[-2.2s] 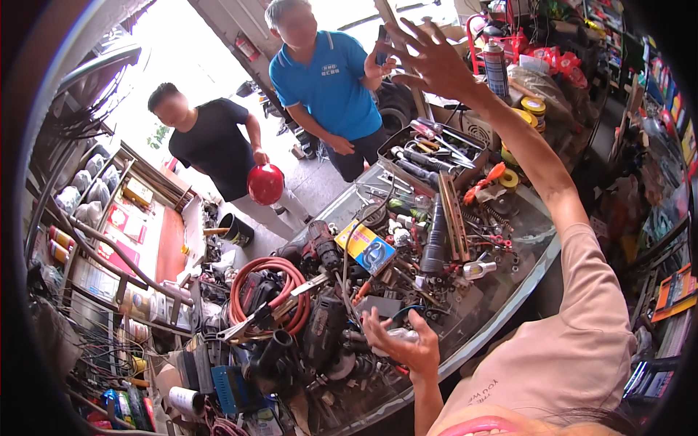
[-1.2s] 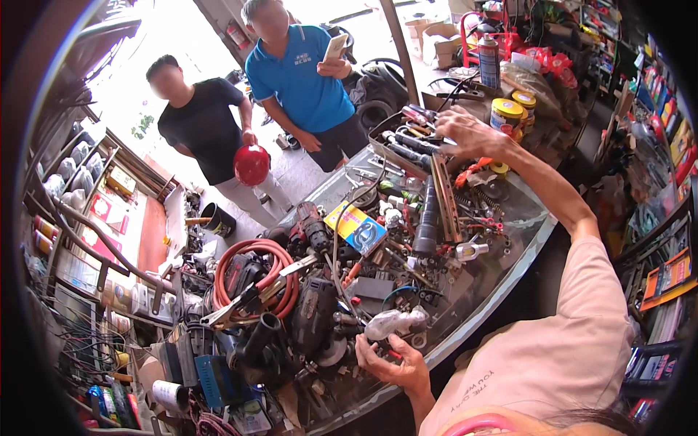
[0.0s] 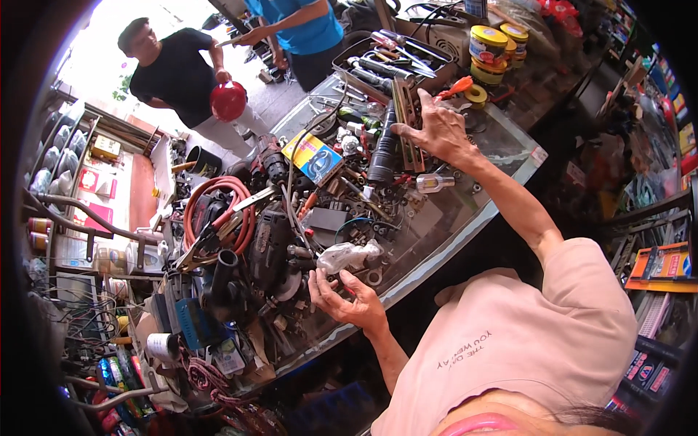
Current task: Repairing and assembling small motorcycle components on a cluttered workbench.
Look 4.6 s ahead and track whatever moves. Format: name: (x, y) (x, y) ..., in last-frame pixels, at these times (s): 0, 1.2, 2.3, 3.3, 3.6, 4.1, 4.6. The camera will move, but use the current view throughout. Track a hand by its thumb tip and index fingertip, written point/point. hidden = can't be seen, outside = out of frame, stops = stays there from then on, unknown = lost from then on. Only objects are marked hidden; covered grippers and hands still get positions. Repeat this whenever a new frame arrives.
perforated metal brackets: (409, 126) (392, 229) (450, 236) (404, 167) (410, 176) (416, 180) (406, 183)
left hand: (342, 273)/(319, 269) (384, 229)/(382, 209) (408, 246)/(426, 234) (351, 180)/(374, 179) (372, 186)/(386, 179) (421, 198)/(402, 169) (417, 189)/(406, 177)
right hand: (395, 130)/(425, 90) (394, 235)/(374, 204) (454, 187)/(460, 199) (433, 152)/(420, 158) (433, 154)/(434, 154) (450, 162)/(435, 176) (448, 196)/(425, 184)

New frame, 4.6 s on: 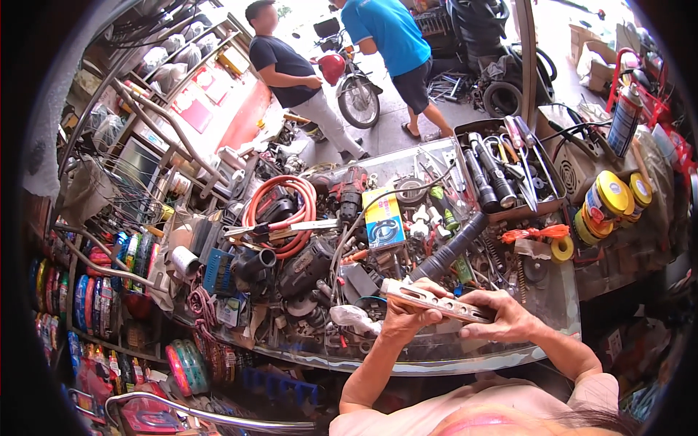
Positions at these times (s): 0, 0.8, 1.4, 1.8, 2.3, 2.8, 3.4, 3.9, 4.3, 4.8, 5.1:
perforated metal brackets: (437, 303) (439, 300) (429, 299) (434, 300) (443, 294) (438, 295) (438, 302) (415, 320) (416, 312) (418, 316) (415, 326)
flat slotted metal strip: hidden hidden hidden hidden (460, 260) (449, 282) (453, 270) hidden hidden hidden hidden
left hand: (441, 315)/(443, 296) (444, 316)/(446, 287) (435, 302)/(435, 283) (440, 308)/(438, 278) (447, 292)/(448, 268) (445, 292)/(444, 265) (421, 283)/(432, 261) (426, 307)/(425, 287) (405, 295)/(413, 270) (399, 289)/(416, 265) (384, 291)/(414, 274)
right hand: (462, 336)/(457, 308) (460, 337)/(461, 324) (457, 320)/(460, 303) (460, 325)/(460, 303) (475, 292)/(472, 283) (461, 325)/(463, 288) (470, 302)/(464, 289) (449, 354)/(445, 326) (458, 338)/(449, 308) (460, 332)/(451, 320) (459, 360)/(449, 352)

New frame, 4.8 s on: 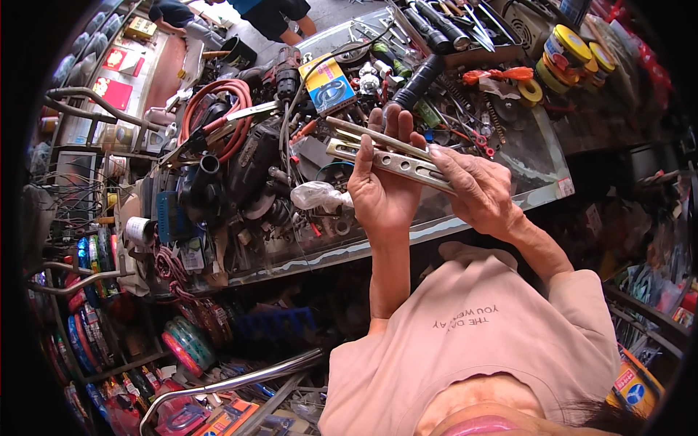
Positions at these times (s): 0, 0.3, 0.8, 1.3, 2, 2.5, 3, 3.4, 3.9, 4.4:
perforated metal brackets: (393, 163) (392, 175) (359, 170) (356, 189) (368, 199) (381, 202) (348, 226) (358, 199) (443, 168) (474, 184)
flat slotted metal strip: hidden hidden (506, 200) (369, 181) (375, 176) (379, 173) (344, 199) (361, 180) (449, 148) (522, 115)
left hand: (361, 140)/(374, 110) (344, 153)/(375, 123) (316, 161)/(335, 140) (336, 166)/(356, 156) (310, 195)/(353, 169) (318, 194)/(369, 141) (298, 224)/(303, 189) (312, 192)/(322, 172) (421, 134)/(411, 129) (429, 143)/(461, 151)
right hand: (446, 175)/(434, 152) (457, 204)/(445, 189) (566, 233)/(578, 231) (431, 244)/(422, 233) (416, 229)/(410, 205) (438, 197)/(427, 194) (406, 211)/(391, 204) (424, 201)/(410, 195) (497, 178)/(487, 164) (558, 151)/(554, 141)

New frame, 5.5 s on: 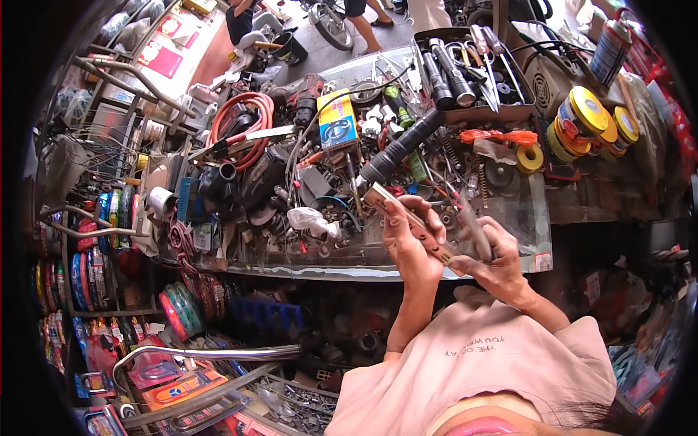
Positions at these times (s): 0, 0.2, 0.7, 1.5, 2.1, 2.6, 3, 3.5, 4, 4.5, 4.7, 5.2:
perforated metal brackets: (412, 227) (430, 220) (504, 210) (501, 217) (502, 215) (499, 212) (496, 211) (501, 215) (565, 196) (548, 209) (507, 236) (507, 236)
flat slotted metal strip: (472, 226) (456, 236) (576, 221) (564, 214) (556, 211) (557, 210) (555, 208) (550, 214) (599, 227) (550, 227) (524, 213) (519, 198)
gray cable with metal end: (309, 126) (309, 126) (309, 125) (307, 131) (309, 131) (296, 127) (278, 131) (268, 108) (322, 135) (336, 134) (333, 144) (335, 153)
left hand: (388, 209)/(417, 204) (411, 197)/(438, 190) (304, 149)/(295, 145) (293, 169)/(288, 167) (290, 177)/(286, 176) (257, 177)/(260, 183) (230, 184)/(241, 188) (226, 194)/(238, 193) (296, 232)/(300, 227) (326, 234)/(326, 227) (327, 233)/(317, 223) (328, 229)/(322, 222)
right hand: (456, 253)/(474, 244) (450, 258)/(460, 255) (534, 236)/(534, 246) (528, 237)/(526, 241) (525, 236)/(534, 248) (524, 238)/(532, 248) (524, 236)/(535, 249) (523, 239)/(527, 246) (560, 240)/(559, 247) (531, 247)/(537, 256) (526, 237)/(539, 233) (533, 231)/(537, 217)

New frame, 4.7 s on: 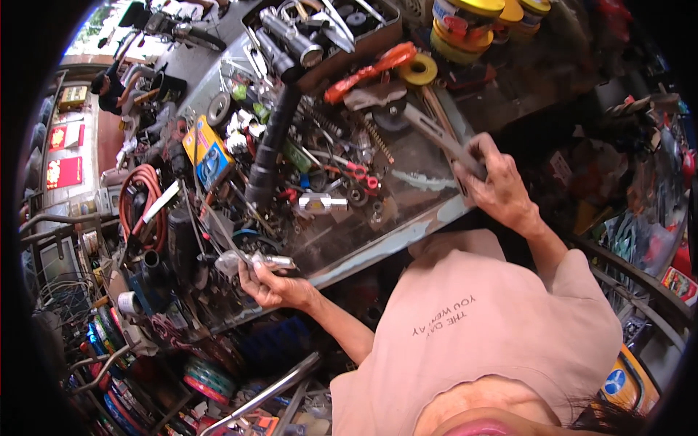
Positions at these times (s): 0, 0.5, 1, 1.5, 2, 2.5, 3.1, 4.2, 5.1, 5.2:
perforated metal brackets: (438, 114) (438, 114) (438, 114) (438, 114) (438, 114) (438, 114) (438, 114) (438, 114) (432, 136) (427, 133)
flat slotted metal strip: (445, 142) (432, 125) (337, 174) (334, 171) (337, 79) (262, 174) (247, 227) (263, 183) (466, 145) (462, 145)
gray cable with metal end: (200, 191) (204, 198) (212, 209) (218, 214) stops
long black flashlight: (273, 145) (273, 145) (273, 145) (273, 145) (273, 145) (271, 129) (228, 178) (288, 121) (294, 123) (294, 123)
orange cord bundle: (370, 72) (370, 72) (370, 72) (370, 72) (366, 69) (356, 109) stops
left hand: (255, 264)/(243, 259) (253, 261)/(247, 255) (256, 257)/(249, 255) (256, 256)/(252, 254) (256, 258)/(251, 254) (258, 260)/(252, 256) (258, 262)/(253, 257) (259, 261)/(250, 255) (450, 193)/(435, 169) (434, 190)/(422, 170)
right hand: (459, 167)/(472, 156) (466, 154)/(464, 138) (378, 178)/(384, 165) (376, 182)/(378, 160) (375, 85)/(369, 71) (298, 146)/(269, 149) (272, 180)/(253, 159) (306, 181)/(306, 158) (465, 154)/(473, 135) (460, 160)/(470, 134)

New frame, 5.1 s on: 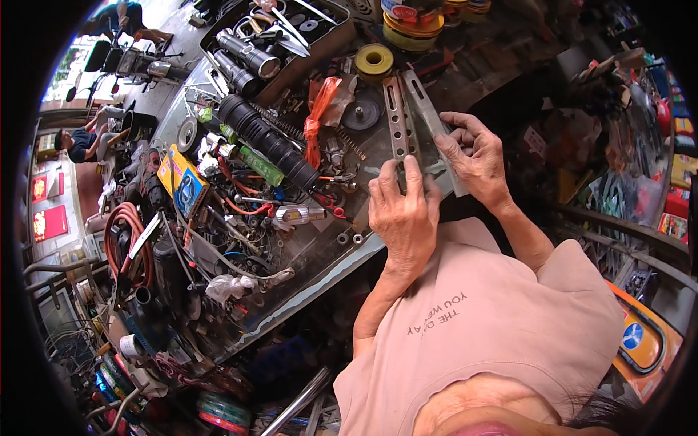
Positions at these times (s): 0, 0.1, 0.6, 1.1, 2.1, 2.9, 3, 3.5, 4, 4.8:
perforated metal brackets: (399, 129) (394, 126) (393, 136) (391, 150) (375, 162) (391, 153) stops
flat slotted metal strip: (434, 131) (430, 132) (410, 134) (406, 151) (393, 166) hidden hidden hidden hidden (376, 178)
crumpled white plastic bag: (228, 288) (228, 288) (228, 288) (228, 288) (228, 288) (228, 288) (228, 288) (223, 291) (195, 281) (153, 45)
left hand: (427, 181)/(408, 160) (411, 181)/(395, 164) (404, 190)/(391, 177) (410, 199)/(396, 180) (386, 199)/(367, 195) (303, 337)/(280, 351) (301, 347)/(283, 358) (291, 354)/(281, 361) (270, 321)/(249, 321) (279, 279)/(252, 298)
right hand: (435, 140)/(439, 120) (431, 147)/(436, 120) (412, 173)/(408, 141) (397, 106)/(405, 90) (382, 133)/(382, 118) (236, 231)/(216, 248) (223, 230)/(209, 246) (242, 268)/(225, 254) (233, 268)/(232, 263) (182, 24)/(170, 16)

